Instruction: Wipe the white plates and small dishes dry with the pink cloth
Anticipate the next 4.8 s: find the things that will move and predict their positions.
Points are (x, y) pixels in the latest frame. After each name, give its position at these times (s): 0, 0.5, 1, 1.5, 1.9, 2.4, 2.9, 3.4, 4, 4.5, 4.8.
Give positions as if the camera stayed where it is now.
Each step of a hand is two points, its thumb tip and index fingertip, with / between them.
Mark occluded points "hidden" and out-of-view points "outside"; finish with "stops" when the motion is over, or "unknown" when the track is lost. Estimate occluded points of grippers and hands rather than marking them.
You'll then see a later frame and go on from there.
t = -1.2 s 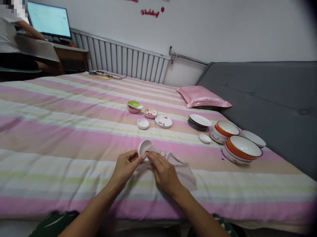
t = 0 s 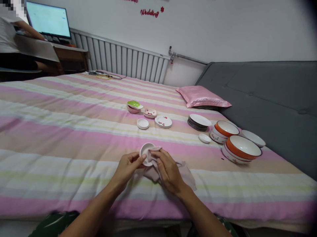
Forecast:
small white dish: (147, 153) (153, 164) (154, 171) (153, 170) (151, 162) (151, 162) (148, 172) (154, 157) (154, 161) (152, 162) (154, 160)
pink cloth: (178, 171) (174, 175) (182, 174) (181, 175) (173, 175) (171, 176) (174, 176) (168, 175) stops
left hand: (148, 155)/(151, 157) (153, 163)/(154, 170) (154, 165)/(154, 174) (153, 164)/(151, 174) (150, 159)/(152, 165) (149, 159)/(151, 153) (149, 160)/(153, 160) (155, 164)/(153, 154) (151, 170)/(156, 162) (151, 163)/(153, 161) (153, 161)/(155, 158)
right hand: (159, 161)/(151, 154) (163, 155)/(164, 151) (157, 160)/(153, 153) (157, 159)/(152, 156) (159, 157)/(153, 156) (157, 158)/(153, 159) (154, 162)/(150, 162) (159, 156)/(158, 157) (162, 156)/(159, 152) (157, 158)/(154, 158) (156, 158)/(155, 162)

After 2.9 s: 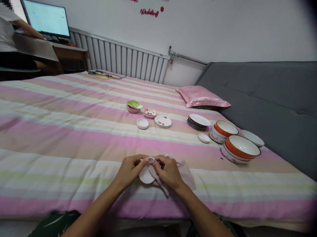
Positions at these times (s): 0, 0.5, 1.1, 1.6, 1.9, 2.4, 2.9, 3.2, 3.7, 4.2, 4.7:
small white dish: (148, 171) (154, 156) (153, 160) (152, 161) (153, 159) (153, 156) (152, 166) (149, 170) (153, 161) (148, 172) (153, 161)
pink cloth: (173, 176) (167, 175) (166, 174) (165, 177) stops
left hand: (149, 159)/(152, 160) (155, 163)/(153, 154) (150, 169)/(156, 161) (150, 162)/(153, 160) (153, 161)/(155, 157) (153, 163)/(150, 147) (151, 164)/(156, 153) (149, 160)/(155, 154) (153, 168)/(154, 152) (147, 164)/(155, 157) (149, 165)/(153, 150)
right hand: (154, 162)/(150, 161) (159, 156)/(158, 157) (161, 155)/(158, 151) (156, 157)/(153, 158) (156, 158)/(155, 161) (156, 156)/(157, 162) (156, 159)/(151, 159) (154, 161)/(150, 163) (157, 157)/(153, 159) (152, 163)/(148, 167) (157, 157)/(153, 158)

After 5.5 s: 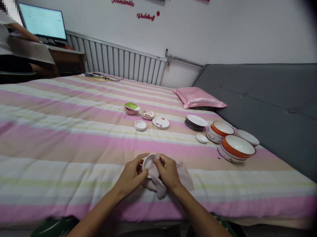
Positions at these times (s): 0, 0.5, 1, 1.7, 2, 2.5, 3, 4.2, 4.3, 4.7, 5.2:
left hand: (148, 169)/(152, 155) (144, 170)/(149, 158) (146, 168)/(149, 156) (149, 165)/(150, 155) (149, 163)/(151, 156) (150, 165)/(153, 155) (151, 164)/(153, 155) (146, 159)/(146, 154) (146, 160)/(146, 154) (149, 164)/(150, 157) (147, 161)/(148, 152)
right hand: (155, 159)/(151, 159) (154, 160)/(151, 159) (154, 159)/(150, 159) (157, 156)/(153, 156) (156, 158)/(151, 157) (156, 157)/(153, 161) (156, 157)/(153, 157) (160, 156)/(164, 153) (161, 155)/(165, 154) (159, 156)/(161, 156) (156, 157)/(155, 154)

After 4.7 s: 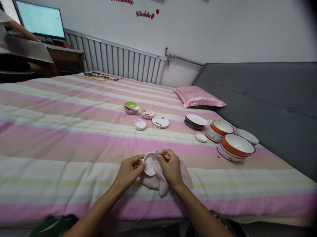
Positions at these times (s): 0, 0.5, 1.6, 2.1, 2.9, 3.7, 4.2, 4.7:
small white dish: (151, 164) (149, 160) (151, 160) (150, 163) (150, 163) (150, 165) (148, 168) (143, 158)
pink cloth: (163, 177) (161, 179) (162, 177) (162, 178) (163, 178) (165, 177) (165, 179) (159, 168)
left hand: (148, 163)/(149, 156) (147, 160)/(148, 151) (151, 163)/(151, 154) (148, 163)/(151, 154) (149, 164)/(150, 156) (149, 164)/(151, 161) (148, 166)/(152, 165) (145, 159)/(140, 172)
right hand: (158, 155)/(161, 155) (156, 156)/(154, 153) (159, 155)/(155, 154) (157, 158)/(155, 158) (158, 157)/(156, 159) (156, 159)/(155, 160) (154, 161)/(153, 162) (170, 147)/(170, 142)

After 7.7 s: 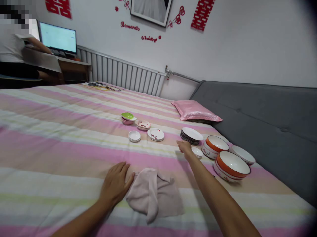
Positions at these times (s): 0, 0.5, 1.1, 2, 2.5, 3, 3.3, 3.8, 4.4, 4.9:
small white dish: (134, 135) (132, 136) (131, 138) (122, 165) (125, 165) (127, 167) (133, 175) (133, 179) (132, 181) (134, 183)
pink cloth: (154, 194) (154, 194) (154, 194) (154, 194) (150, 192) (172, 176) (166, 180) (168, 186) stops
left hand: (133, 174)/(130, 165) (130, 175)/(127, 166) (125, 175)/(125, 168) (120, 162)/(124, 162) (119, 159)/(128, 160) (120, 160)/(130, 161) (126, 163)/(137, 167) (135, 170)/(140, 171) (136, 175)/(139, 178) (136, 182)/(141, 178)

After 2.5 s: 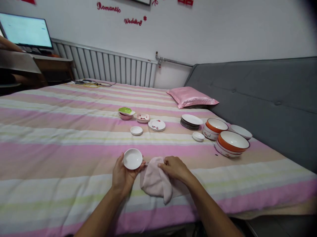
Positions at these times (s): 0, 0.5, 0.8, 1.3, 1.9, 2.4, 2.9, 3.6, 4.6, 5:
small white dish: (133, 159) (135, 160) (142, 166) (143, 169) (142, 172) (144, 173) (147, 184) (146, 168) (147, 168) (148, 178)
pink cloth: (160, 179) (179, 161) (173, 165) (177, 170) stops
left hand: (126, 153)/(136, 153) (128, 154)/(138, 154) (134, 156)/(145, 158) (144, 161)/(149, 161) (146, 165)/(149, 168) (148, 172)/(151, 167) (144, 188)/(149, 184) (144, 166)/(148, 164) (146, 174)/(150, 182) (142, 182)/(141, 188)
right hand: (159, 163)/(167, 170) (191, 137)/(191, 144) (155, 153)/(152, 158) (151, 160)/(148, 157) (149, 163)/(146, 157) (148, 164)/(145, 161) (145, 172)/(138, 171) (150, 160)/(150, 164) (152, 160)/(152, 164) (150, 167)/(152, 169)

